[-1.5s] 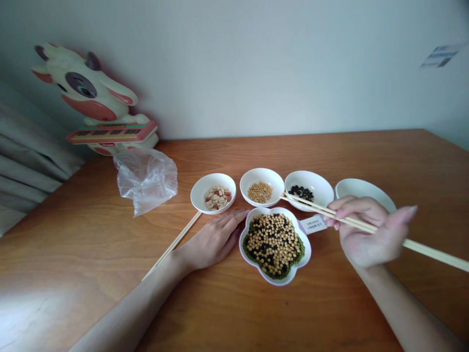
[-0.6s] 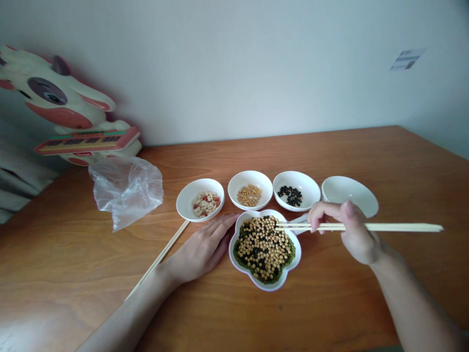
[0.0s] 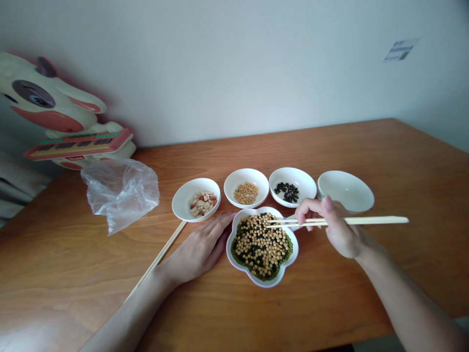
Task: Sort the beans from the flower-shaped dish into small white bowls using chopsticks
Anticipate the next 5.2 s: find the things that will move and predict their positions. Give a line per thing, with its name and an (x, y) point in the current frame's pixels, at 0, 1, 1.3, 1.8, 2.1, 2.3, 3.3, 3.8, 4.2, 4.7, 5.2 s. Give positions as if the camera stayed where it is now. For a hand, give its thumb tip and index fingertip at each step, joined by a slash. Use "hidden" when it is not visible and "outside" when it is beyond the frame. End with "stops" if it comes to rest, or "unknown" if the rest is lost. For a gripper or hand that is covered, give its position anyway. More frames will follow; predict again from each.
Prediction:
pair of wooden chopsticks: (336, 222) (347, 217) (366, 216) (360, 215) (355, 222) (344, 227) (320, 234) (354, 224) (340, 220) (318, 237) (312, 240)
right hand: (328, 199)/(303, 228) (350, 190)/(312, 223) (401, 188)/(331, 206) (380, 185)/(322, 213) (354, 196)/(317, 231) (338, 203)/(312, 242) (314, 210)/(298, 250) (383, 195)/(320, 221) (358, 191)/(304, 210) (315, 215)/(291, 248) (303, 222)/(285, 251)

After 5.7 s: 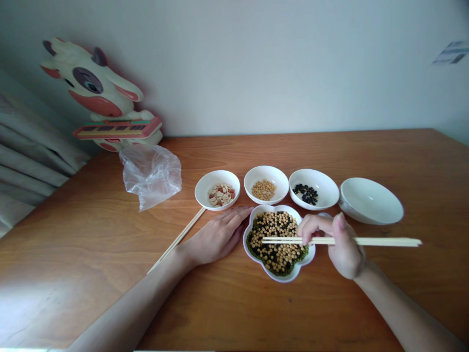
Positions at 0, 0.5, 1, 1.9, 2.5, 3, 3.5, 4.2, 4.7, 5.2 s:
pair of wooden chopsticks: (340, 242) (328, 249) (326, 248) (322, 255) stops
right hand: (340, 219)/(308, 249) (323, 231)/(296, 254) (321, 228)/(295, 254) (312, 238)/(291, 258) (314, 237)/(291, 259) (319, 240)/(291, 257) stops

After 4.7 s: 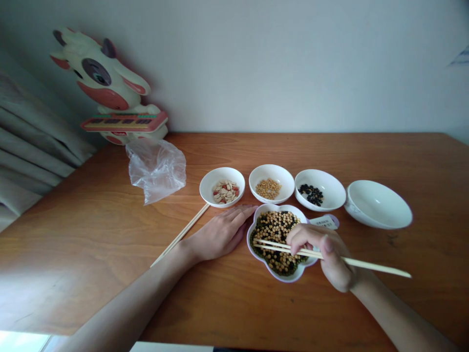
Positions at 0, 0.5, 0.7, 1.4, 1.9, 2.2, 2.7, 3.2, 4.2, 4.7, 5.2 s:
pair of wooden chopsticks: (330, 257) (330, 257) (330, 257) (367, 227) (377, 238) (363, 239) (355, 237) (353, 237) (351, 239) (350, 243) (342, 238)
right hand: (328, 243)/(296, 260) (330, 242)/(297, 258) (328, 241)/(296, 258) (401, 207)/(333, 213) (391, 215)/(331, 232) (365, 219)/(320, 231) (355, 217)/(317, 231) (350, 219)/(315, 232) (348, 222)/(314, 234) (345, 229)/(313, 236) (339, 222)/(309, 233)

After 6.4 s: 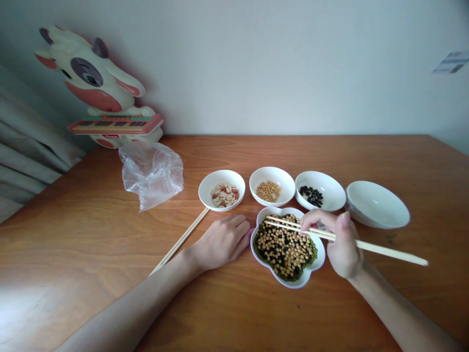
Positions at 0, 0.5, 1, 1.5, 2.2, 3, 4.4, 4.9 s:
pair of wooden chopsticks: (342, 240) (343, 245) (349, 244) (342, 238) (340, 238) (335, 244) (333, 243) (346, 249)
right hand: (341, 218)/(303, 235) (344, 225)/(305, 241) (345, 223)/(309, 241) (340, 216)/(306, 239) (332, 214)/(306, 237) (329, 224)/(300, 241) (330, 224)/(299, 240) (347, 230)/(306, 244)

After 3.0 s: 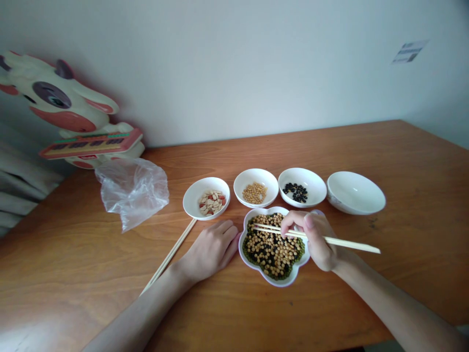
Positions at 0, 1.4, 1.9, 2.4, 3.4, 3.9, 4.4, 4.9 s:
pair of wooden chopsticks: (315, 238) (314, 237) (325, 241) (336, 218) (352, 222) (355, 223) (347, 221) (351, 220)
right hand: (307, 219)/(285, 239) (308, 219)/(284, 238) (323, 223)/(290, 242) (359, 200)/(307, 209) (349, 201)/(315, 225) (349, 204)/(317, 226) (337, 201)/(313, 226) (350, 198)/(317, 227)

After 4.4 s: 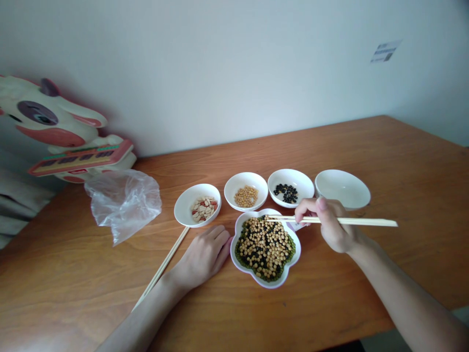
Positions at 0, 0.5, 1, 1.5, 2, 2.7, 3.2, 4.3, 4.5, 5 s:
pair of wooden chopsticks: (330, 220) (333, 219) (332, 218) (324, 219) (328, 219) (321, 221) (312, 228) (320, 221) (325, 221) (311, 233)
right hand: (319, 201)/(300, 226) (329, 197)/(304, 227) (328, 196)/(301, 227) (318, 197)/(296, 227) (327, 196)/(300, 227) (318, 200)/(295, 229) (308, 209)/(287, 233) (333, 204)/(289, 217) (334, 200)/(292, 214) (305, 214)/(285, 235)

